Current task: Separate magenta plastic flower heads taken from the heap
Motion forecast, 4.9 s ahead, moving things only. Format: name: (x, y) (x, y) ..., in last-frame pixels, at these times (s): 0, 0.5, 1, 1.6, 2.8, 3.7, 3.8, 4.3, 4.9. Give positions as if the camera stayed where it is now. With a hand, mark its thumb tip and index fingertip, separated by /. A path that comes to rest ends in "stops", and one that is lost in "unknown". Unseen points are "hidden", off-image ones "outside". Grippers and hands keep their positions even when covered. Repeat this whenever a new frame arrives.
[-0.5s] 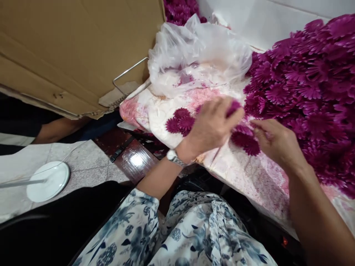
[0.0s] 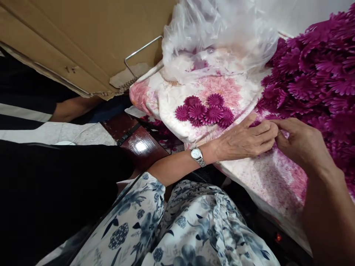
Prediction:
stack of magenta flower heads: hidden hidden hidden (206, 97) hidden outside outside outside outside
bunch of magenta flower heads: (263, 133) (261, 149) (257, 137) stops
bunch of magenta flower heads: (204, 112) (204, 112) (204, 111) (218, 109) (224, 117) stops
left hand: (261, 142)/(271, 137) (259, 146)/(263, 136) (201, 117)/(194, 97) (210, 105)/(211, 91) unknown
right hand: (274, 131)/(268, 123) (276, 125)/(270, 119) (213, 118)/(214, 97) (222, 112)/(221, 107) (334, 170)/(323, 160) outside outside outside outside

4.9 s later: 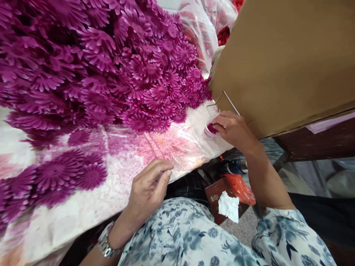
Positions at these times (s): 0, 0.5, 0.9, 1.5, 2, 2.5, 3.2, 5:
stack of magenta flower heads: (212, 128) (217, 123) (222, 122) (213, 126) (136, 163) hidden hidden hidden
left hand: (169, 172)/(174, 170) (169, 176)/(174, 176) (169, 180)/(174, 180) (173, 162)/(176, 156) (125, 144)/(138, 154) (121, 150)/(146, 137) (121, 151)/(126, 128) unknown
right hand: (216, 123)/(212, 127) (223, 119)/(219, 121) (228, 121)/(224, 119) (220, 123)/(220, 119) (148, 178)/(137, 180) (120, 141)/(118, 121) (108, 157)/(108, 128) (78, 169)/(76, 137)

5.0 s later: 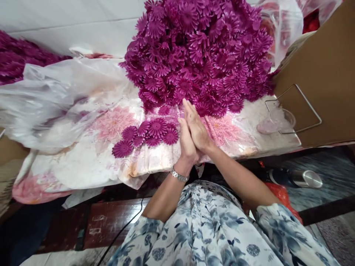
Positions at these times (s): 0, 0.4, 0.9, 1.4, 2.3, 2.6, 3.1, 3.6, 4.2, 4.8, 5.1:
stack of magenta flower heads: hidden (185, 134) (201, 136) (203, 135) (201, 135) (203, 138) (203, 135) (201, 137) (198, 137) stops
single magenta flower head: hidden hidden hidden hidden hidden (211, 135) (243, 116) stops
right hand: (189, 117)/(179, 103) (193, 120)/(186, 113) (205, 134)/(202, 131) (208, 137)/(205, 136) (207, 138)/(207, 137) (217, 130)/(216, 131) (207, 137)/(207, 137) (229, 121)/(228, 114) (231, 119)/(229, 117) (212, 131)/(211, 132) (222, 125)/(223, 117)

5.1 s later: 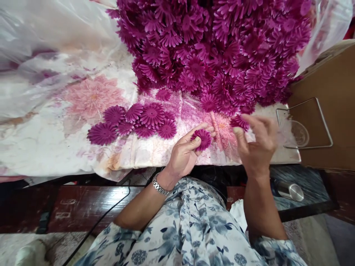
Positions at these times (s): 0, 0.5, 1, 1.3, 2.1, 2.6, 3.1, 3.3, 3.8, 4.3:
left hand: (204, 137)/(208, 123) (204, 140)/(210, 128) (205, 140)/(211, 129) (204, 140)/(208, 127) (204, 140)/(209, 128) (208, 142)/(212, 130) (199, 137)/(203, 127) (204, 138)/(208, 128) (201, 137)/(204, 127) (201, 135)/(202, 125)
right hand: (233, 128)/(237, 119) (230, 129)/(229, 131) (203, 142)/(202, 143) (208, 140)/(205, 141) (220, 136)/(219, 136) (207, 142)/(206, 144) (247, 124)/(246, 121) (212, 140)/(212, 137) (241, 129)/(237, 130) (241, 127)/(241, 120)

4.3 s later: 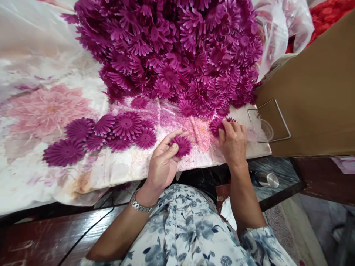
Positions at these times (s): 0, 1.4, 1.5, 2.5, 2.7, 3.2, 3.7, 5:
stack of magenta flower heads: (180, 146) (182, 148) (183, 148) (180, 148) (178, 145) (172, 146) (180, 149) (185, 149)
left hand: (180, 142)/(181, 131) (181, 144)/(183, 135) (179, 145)/(182, 135) (179, 145)/(180, 141) (181, 144)/(183, 150) (171, 144)/(171, 147) (182, 147)/(183, 150) (187, 149)/(184, 151)
right hand: (219, 130)/(219, 123) (185, 146)/(184, 148) (198, 139)/(196, 140) (187, 145)/(183, 145) (187, 145)/(183, 145) (222, 126)/(220, 127) (181, 148)/(181, 152) (190, 147)/(188, 150)

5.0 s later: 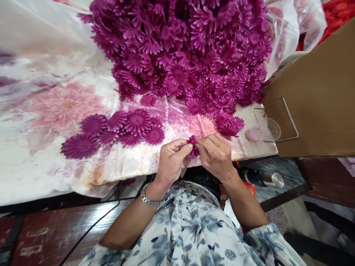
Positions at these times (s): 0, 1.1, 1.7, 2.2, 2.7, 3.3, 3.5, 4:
stack of magenta flower heads: (192, 146) (200, 143) (197, 142) (186, 143) (187, 140) (188, 144) (188, 148) (191, 155)
left hand: (195, 146)/(192, 147) (198, 143)/(201, 149) (192, 143)/(196, 145) (192, 141)/(185, 131) (190, 143)/(185, 133) (193, 147)/(191, 141) (192, 148)/(190, 148) (191, 143)/(185, 159)
right hand: (198, 144)/(195, 147) (209, 139)/(207, 143) (202, 141)/(200, 132) (232, 118)/(234, 104) (188, 144)/(190, 140) (194, 146)/(194, 147) (193, 147)/(196, 152) (194, 150)/(195, 146)

